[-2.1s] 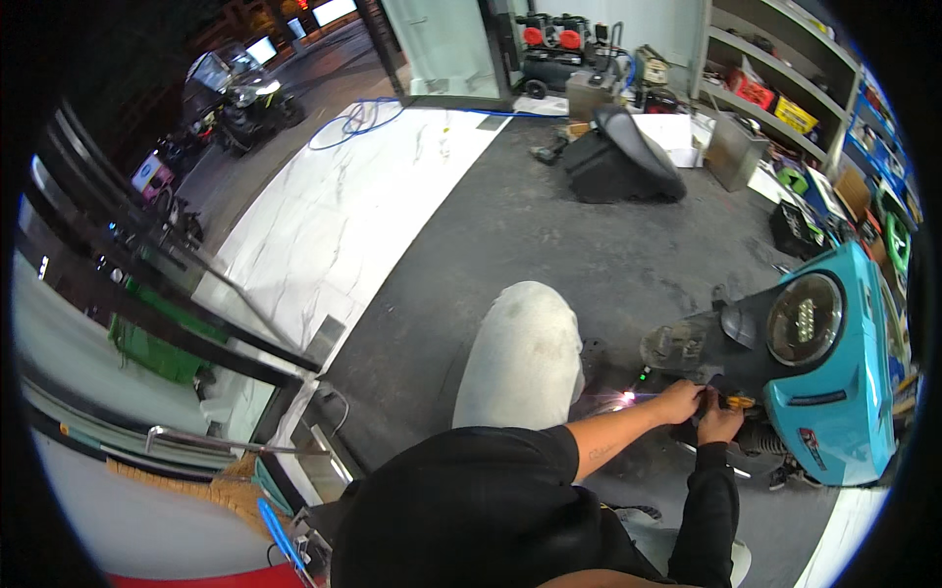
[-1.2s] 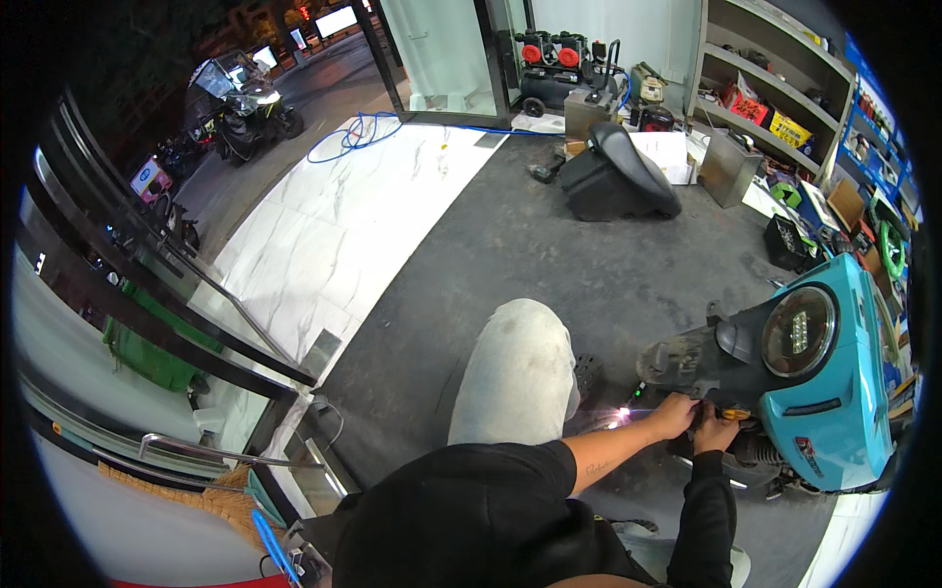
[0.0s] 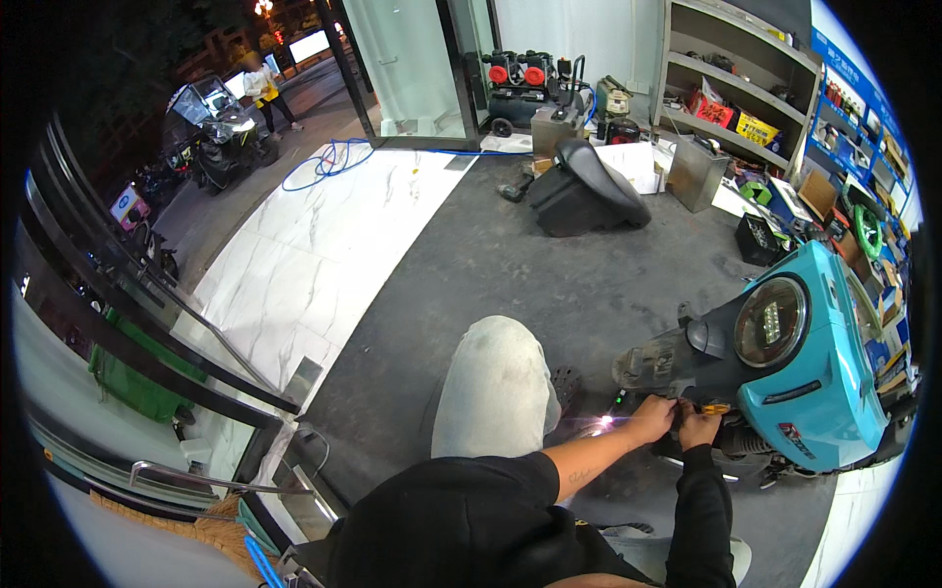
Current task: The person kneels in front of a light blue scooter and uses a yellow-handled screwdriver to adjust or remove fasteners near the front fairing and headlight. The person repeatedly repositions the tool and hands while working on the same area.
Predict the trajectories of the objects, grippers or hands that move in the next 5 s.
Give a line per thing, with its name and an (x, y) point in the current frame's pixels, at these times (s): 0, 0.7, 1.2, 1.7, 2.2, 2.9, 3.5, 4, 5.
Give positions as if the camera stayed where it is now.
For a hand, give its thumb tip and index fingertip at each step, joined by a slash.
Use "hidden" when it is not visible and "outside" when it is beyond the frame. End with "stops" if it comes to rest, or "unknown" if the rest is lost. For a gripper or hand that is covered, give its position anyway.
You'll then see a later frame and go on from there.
left hand: (674, 410)/(676, 405) (677, 412)/(678, 402) (677, 410)/(675, 405) (676, 411)/(675, 408) (669, 412)/(672, 407) (669, 412)/(667, 410) (676, 407)/(669, 407) (662, 433)/(654, 427) (677, 389)/(665, 394)
right hand: (684, 402)/(691, 399) (680, 402)/(691, 408) (684, 402)/(691, 400) (682, 405)/(694, 402) (677, 402)/(683, 419) (677, 405)/(681, 412) (676, 404)/(683, 406) (734, 393)/(719, 388) (715, 382)/(698, 376)

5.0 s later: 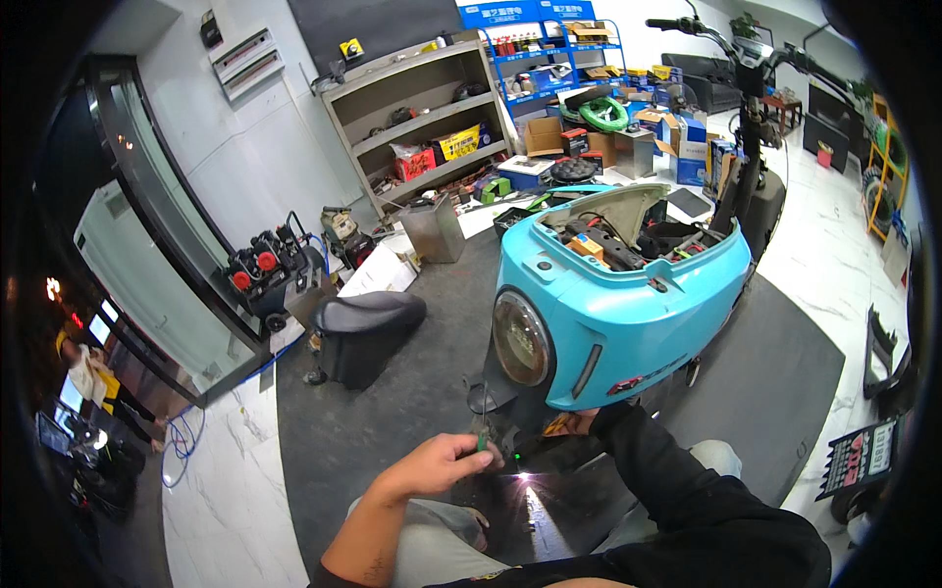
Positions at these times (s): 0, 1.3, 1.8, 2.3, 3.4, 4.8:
green-handled screwdriver: (484, 435) (556, 450) (545, 473) (538, 476) hidden hidden
left hand: (493, 458)/(497, 461) (559, 494)/(545, 494) (526, 176)/(523, 155) (595, 157)/(591, 160) unknown
right hand: (558, 385)/(542, 394) (572, 471)/(563, 455) (558, 488)/(564, 480) (550, 489)/(555, 480) (567, 512)/(566, 500) (593, 517)/(595, 509)

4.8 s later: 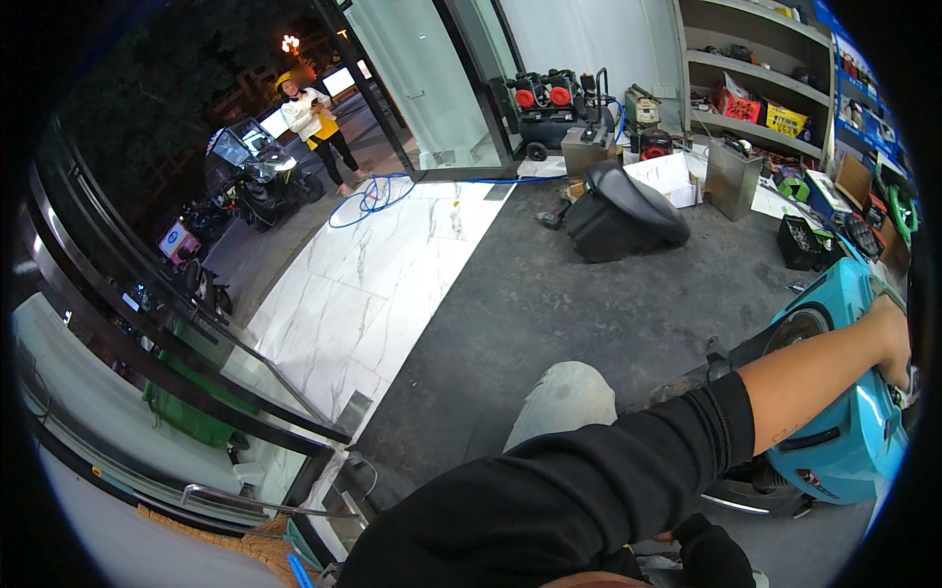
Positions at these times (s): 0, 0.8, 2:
right hand: (642, 532)/(648, 527) (644, 519)/(646, 512) (646, 511)/(651, 509)

